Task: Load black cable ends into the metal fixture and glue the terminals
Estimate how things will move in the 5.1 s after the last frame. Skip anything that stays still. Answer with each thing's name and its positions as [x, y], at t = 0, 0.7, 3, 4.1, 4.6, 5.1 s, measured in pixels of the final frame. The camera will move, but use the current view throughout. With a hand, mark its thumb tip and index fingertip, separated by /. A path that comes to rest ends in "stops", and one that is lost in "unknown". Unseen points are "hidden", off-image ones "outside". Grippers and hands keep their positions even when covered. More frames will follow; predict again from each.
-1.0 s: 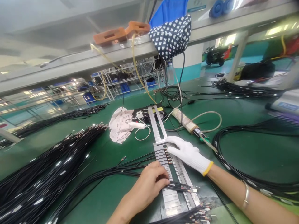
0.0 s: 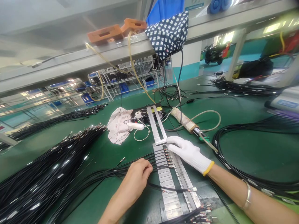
black cable with metal terminal: [155, 169] [157, 170] hidden [163, 169] [161, 172] hidden
black cable with metal terminal: hidden hidden hidden [163, 193] [163, 193] [153, 184]

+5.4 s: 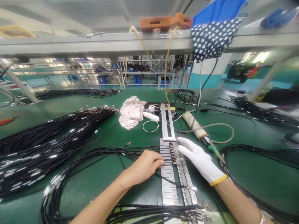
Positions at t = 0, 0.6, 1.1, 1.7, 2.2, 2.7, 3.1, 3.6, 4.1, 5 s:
black cable with metal terminal: [169, 181] [169, 181] [169, 181] [169, 181] [169, 181] [174, 185] [168, 170] [169, 168] [169, 167] [168, 170]
left hand: [164, 161]/[164, 172] [160, 160]/[160, 168] [160, 162]/[160, 169] [160, 167]/[165, 169] [159, 179]/[164, 178] [171, 183]/[173, 188] [164, 169]/[165, 176] [161, 166]/[166, 172] [164, 165]/[168, 172] [163, 168]/[166, 175]
right hand: [180, 146]/[177, 139] [180, 147]/[177, 141] [180, 147]/[176, 141] [175, 160]/[173, 146] [173, 162]/[171, 148] [179, 148]/[177, 140] [180, 146]/[178, 141] [180, 147]/[177, 141] [180, 150]/[177, 143] [181, 163]/[174, 148]

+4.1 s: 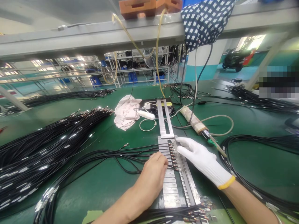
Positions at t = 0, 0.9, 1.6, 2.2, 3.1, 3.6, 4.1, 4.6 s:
black cable with metal terminal: [168, 167] [168, 169] [166, 169] [155, 173] hidden hidden hidden hidden
black cable with metal terminal: hidden hidden hidden hidden hidden [167, 207] [161, 185] [161, 173]
left hand: [164, 165]/[168, 171] [162, 167]/[166, 175] [163, 168]/[167, 174] [146, 172]/[144, 180] [153, 177]/[163, 167] [163, 202]/[167, 208] [158, 185]/[158, 191] [157, 172]/[159, 179]
right hand: [179, 147]/[175, 140] [181, 161]/[173, 145] [171, 162]/[170, 146] [171, 163]/[168, 149] [170, 159]/[168, 146] [177, 151]/[172, 142] [180, 148]/[173, 142] [182, 144]/[175, 141]

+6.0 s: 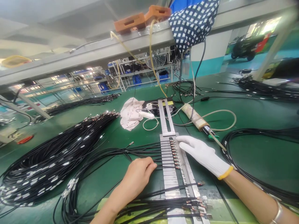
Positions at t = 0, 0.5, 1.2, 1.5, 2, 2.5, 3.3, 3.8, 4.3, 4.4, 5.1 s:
black cable with metal terminal: [167, 190] [167, 190] [167, 190] [167, 190] [167, 190] [167, 190] [162, 168] [161, 167] [162, 169] stops
left hand: [154, 163]/[151, 175] [156, 164]/[153, 175] [165, 166]/[153, 171] [167, 168]/[155, 170] [163, 165]/[163, 170] [170, 168]/[165, 169] [157, 166]/[159, 171] [154, 166]/[159, 173] [156, 168]/[162, 174] [156, 168]/[164, 171] [157, 168]/[165, 172]
right hand: [182, 144]/[176, 141] [181, 155]/[176, 145] [177, 164]/[173, 146] [175, 164]/[171, 147] [182, 145]/[180, 138] [180, 144]/[178, 138] [181, 145]/[178, 139] [181, 145]/[178, 139] [181, 153]/[177, 142] [181, 161]/[176, 145] [182, 162]/[175, 146]

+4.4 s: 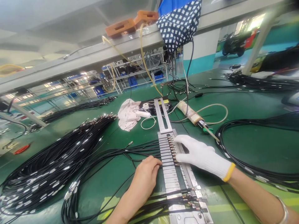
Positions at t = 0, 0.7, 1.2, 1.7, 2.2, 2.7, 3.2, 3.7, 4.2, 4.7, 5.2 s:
black cable with metal terminal: hidden hidden hidden hidden hidden [161, 170] [160, 168] [161, 169] [164, 170] [166, 171] hidden
left hand: [156, 165]/[163, 167] [156, 165]/[165, 167] [158, 165]/[168, 166] [158, 166]/[168, 168] [155, 173]/[167, 168] [159, 175]/[162, 180] [155, 166]/[158, 174] [155, 167]/[158, 173] [157, 169]/[166, 171] [162, 174]/[168, 174] [161, 186]/[167, 188]
right hand: [179, 155]/[174, 141] [180, 157]/[172, 142] [177, 151]/[174, 142] [172, 160]/[171, 144] [171, 160]/[169, 144] [176, 142]/[174, 137] [179, 140]/[176, 136] [179, 140]/[176, 136] [176, 158]/[172, 143] [175, 163]/[171, 147] [176, 149]/[174, 140]

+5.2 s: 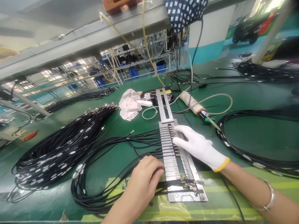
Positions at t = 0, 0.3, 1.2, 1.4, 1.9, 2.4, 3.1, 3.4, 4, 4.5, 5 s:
black cable with metal terminal: hidden [164, 173] [163, 159] [163, 159] [164, 162] [167, 162] [168, 163] hidden hidden hidden hidden
black cable with metal terminal: hidden hidden hidden hidden hidden hidden hidden [166, 181] [169, 165] stops
left hand: [161, 171]/[166, 173] [160, 172]/[163, 178] [155, 158]/[158, 163] [154, 158]/[158, 164] [157, 160]/[161, 166] [159, 162]/[168, 164] [160, 169]/[169, 168] [160, 179]/[163, 186] [164, 163]/[168, 170] [164, 163]/[167, 169] [166, 164]/[171, 169]
right hand: [176, 139]/[175, 130] [177, 134]/[175, 129] [180, 135]/[176, 130] [180, 138]/[176, 132] [180, 141]/[175, 134] [177, 154]/[173, 138] [174, 151]/[171, 136] [177, 137]/[175, 130] [178, 136]/[175, 130] [179, 138]/[175, 132] [178, 156]/[172, 139]

